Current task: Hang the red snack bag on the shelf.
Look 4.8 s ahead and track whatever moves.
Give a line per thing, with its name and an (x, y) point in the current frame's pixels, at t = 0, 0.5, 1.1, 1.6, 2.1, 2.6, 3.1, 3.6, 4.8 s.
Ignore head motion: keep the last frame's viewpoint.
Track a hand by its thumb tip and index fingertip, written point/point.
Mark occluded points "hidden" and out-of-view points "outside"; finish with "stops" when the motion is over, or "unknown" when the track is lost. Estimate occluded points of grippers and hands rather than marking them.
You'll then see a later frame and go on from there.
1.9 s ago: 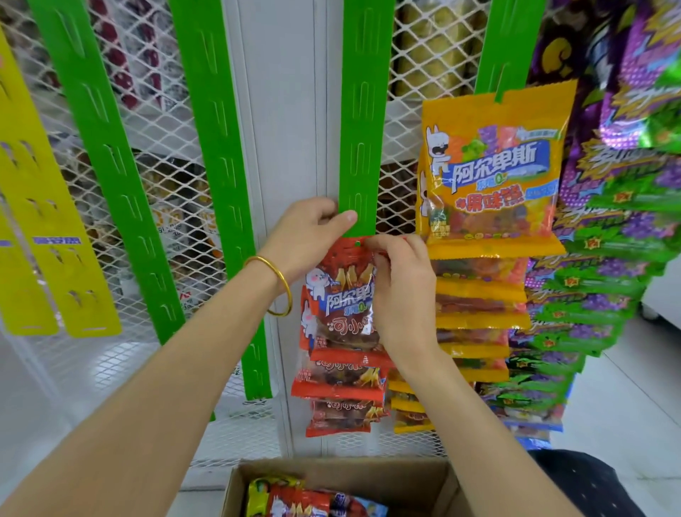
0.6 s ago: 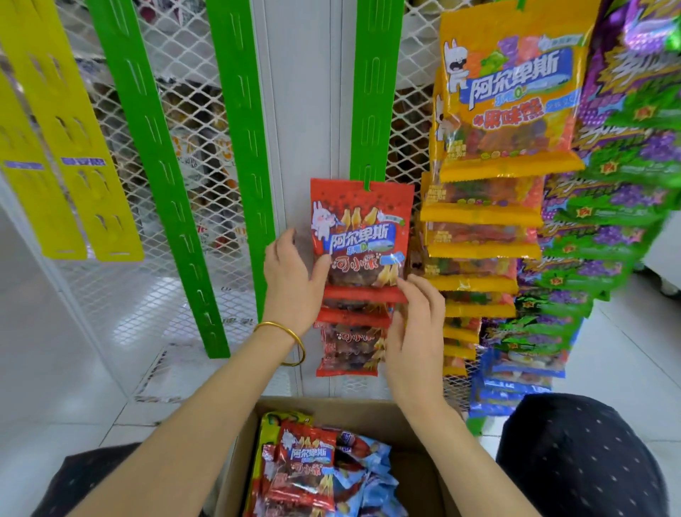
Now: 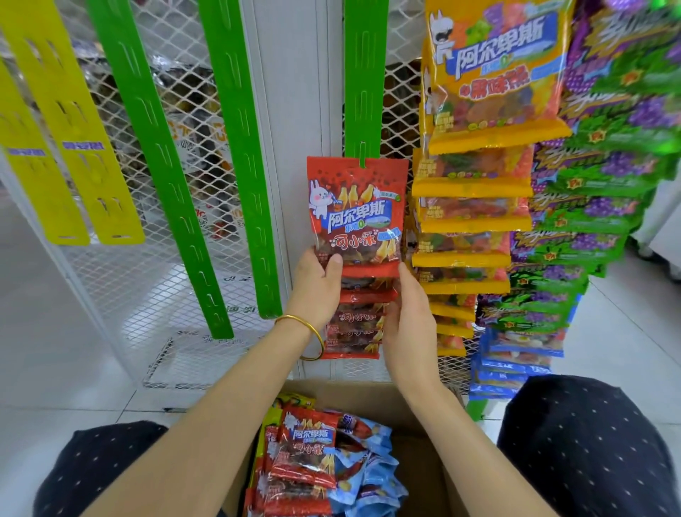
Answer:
red snack bag: (305, 446) (305, 446) (303, 444) (332, 397) (359, 256) (361, 161) (355, 185) (363, 189) (363, 189)
left hand: (337, 250)/(333, 252) (286, 362)/(281, 329) (270, 369)/(273, 351) (311, 362)/(315, 361) (333, 164)/(340, 161) (367, 55)/(345, 78) (370, 54)/(346, 86) (329, 121)/(320, 84) (327, 149)/(319, 123)
right hand: (387, 300)/(397, 257) (359, 402)/(352, 384) (310, 434)/(325, 446) (343, 398)/(340, 395) (384, 215)/(379, 205) (391, 106)/(374, 84) (384, 129)/(372, 106) (384, 164)/(380, 135) (385, 235)/(396, 202)

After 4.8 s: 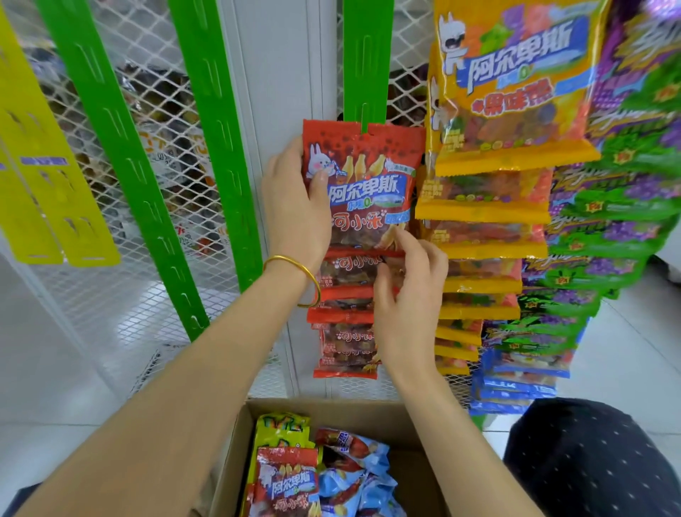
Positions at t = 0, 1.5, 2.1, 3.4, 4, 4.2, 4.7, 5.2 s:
red snack bag: (287, 483) (294, 460) (350, 294) (352, 148) (351, 174) stops
red snack bag: outside outside outside outside outside outside outside (286, 514)
left hand: (320, 168)/(312, 137) (280, 385)/(272, 367) (324, 219)/(326, 218) (360, 9)/(344, 55) (322, 234)/(320, 208) (306, 373)/(311, 361) (280, 405)/(286, 397) (291, 417)/(294, 403)
right hand: (385, 263)/(397, 225) (307, 451)/(311, 441) (370, 260)/(375, 220) (386, 111)/(379, 58) (382, 251)/(372, 216) (346, 388)/(336, 371) (289, 508)/(306, 473) (297, 486)/(307, 486)

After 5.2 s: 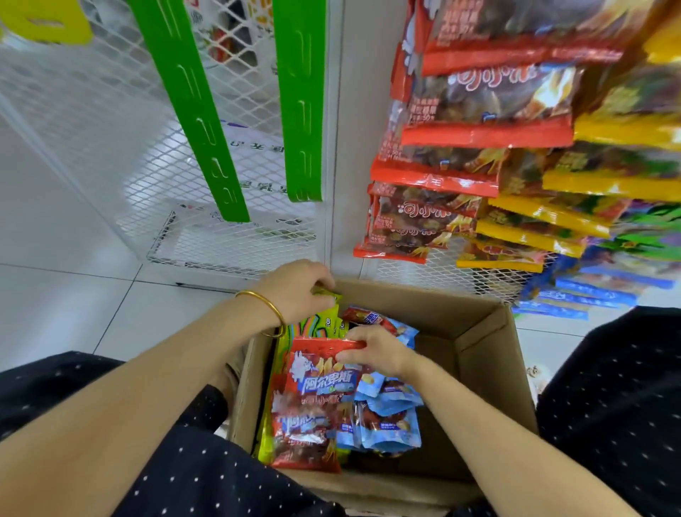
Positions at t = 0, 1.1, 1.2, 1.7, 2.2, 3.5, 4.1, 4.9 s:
red snack bag: (322, 382) hidden hidden outside outside stops
red snack bag: (305, 439) hidden hidden hidden hidden (380, 309) hidden hidden

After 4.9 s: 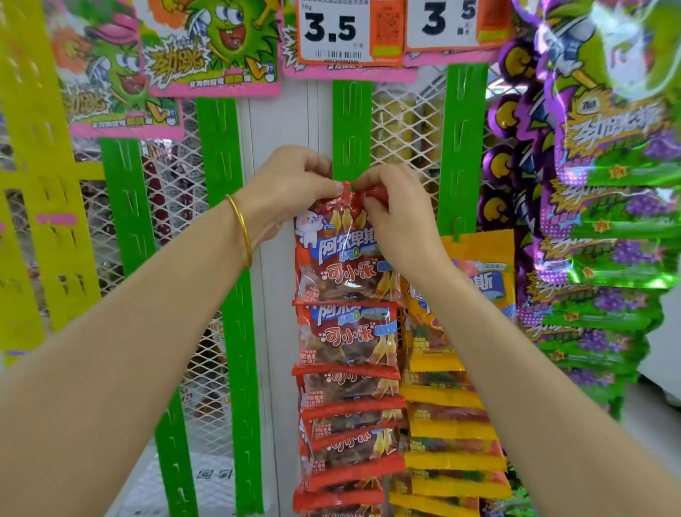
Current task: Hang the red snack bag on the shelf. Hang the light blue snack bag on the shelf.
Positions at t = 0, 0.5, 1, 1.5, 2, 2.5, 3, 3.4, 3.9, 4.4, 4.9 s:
red snack bag: (346, 245) (347, 266) (346, 285) hidden hidden hidden hidden hidden hidden hidden hidden
left hand: (345, 183)/(340, 177) (340, 212)/(332, 193) (300, 432)/(290, 393) outside outside outside outside outside (246, 464)/(244, 455) (253, 458)/(248, 472) (253, 469)/(248, 481)
right hand: (371, 194)/(358, 181) (373, 225)/(365, 211) (357, 441)/(344, 424) outside outside outside outside outside outside/(249, 499) outside/(256, 478) outside/(267, 492)

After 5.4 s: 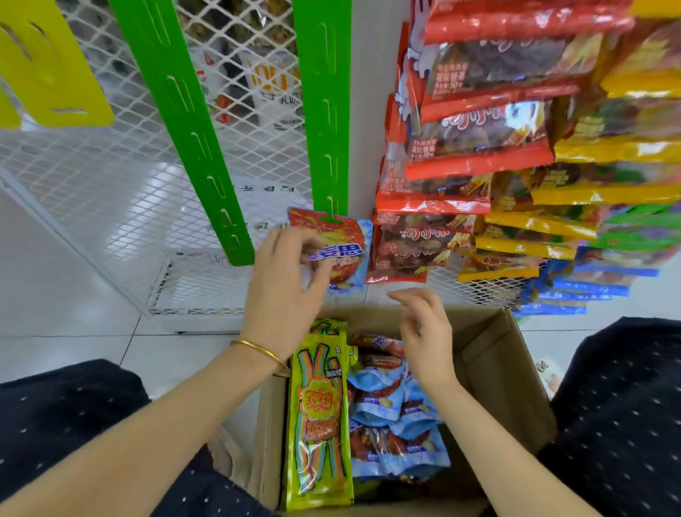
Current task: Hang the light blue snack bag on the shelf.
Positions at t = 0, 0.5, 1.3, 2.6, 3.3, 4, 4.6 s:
light blue snack bag: (378, 357) (383, 362) (362, 355) (321, 238) (318, 242) (316, 228) (316, 228)
light blue snack bag: (376, 397) (376, 397) (376, 397) (376, 397) (376, 397) (376, 397) (390, 378)
left hand: (324, 263)/(323, 243) (357, 323)/(362, 312) (346, 353)/(344, 346) (317, 121)/(287, 155) (308, 160)/(311, 165) (375, 315)/(382, 301) (370, 322)/(380, 314)
right hand: (408, 316)/(388, 290) (381, 380)/(378, 370) (384, 370)/(373, 360) (326, 211)/(326, 164) (333, 232)/(327, 191) (413, 368)/(417, 352) (402, 369)/(392, 363)

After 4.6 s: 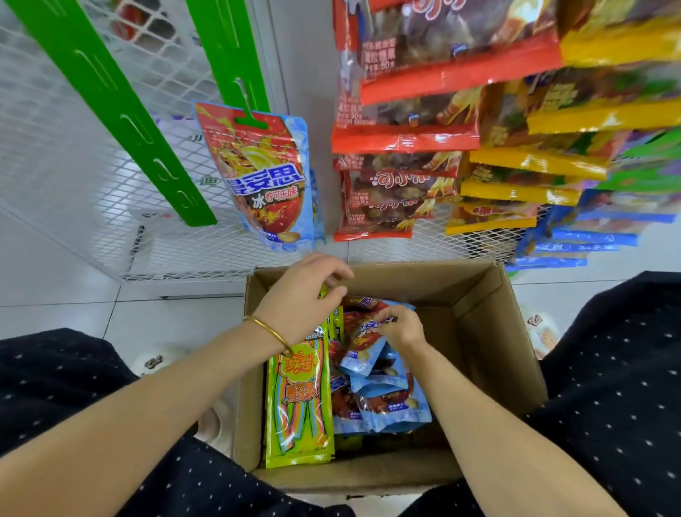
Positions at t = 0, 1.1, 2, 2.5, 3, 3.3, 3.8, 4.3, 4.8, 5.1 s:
light blue snack bag: (367, 341) (253, 138) (240, 143) stops
light blue snack bag: hidden (348, 364) (348, 364) (369, 332) (368, 314) (341, 325) (310, 335) (189, 169) outside (167, 88)
left hand: (342, 284)/(352, 275) outside (215, 99)/(194, 52) (333, 277)/(336, 266) (340, 297)/(338, 303) (313, 277)/(326, 327) (294, 314)/(299, 316) outside outside outside
right hand: (386, 328)/(375, 323) (270, 93)/outside (324, 210)/(303, 158) (382, 318)/(386, 300) (386, 290)/(385, 295) (355, 322)/(359, 324) (321, 324)/(316, 320) (266, 116)/(217, 48) outside (252, 41)/outside

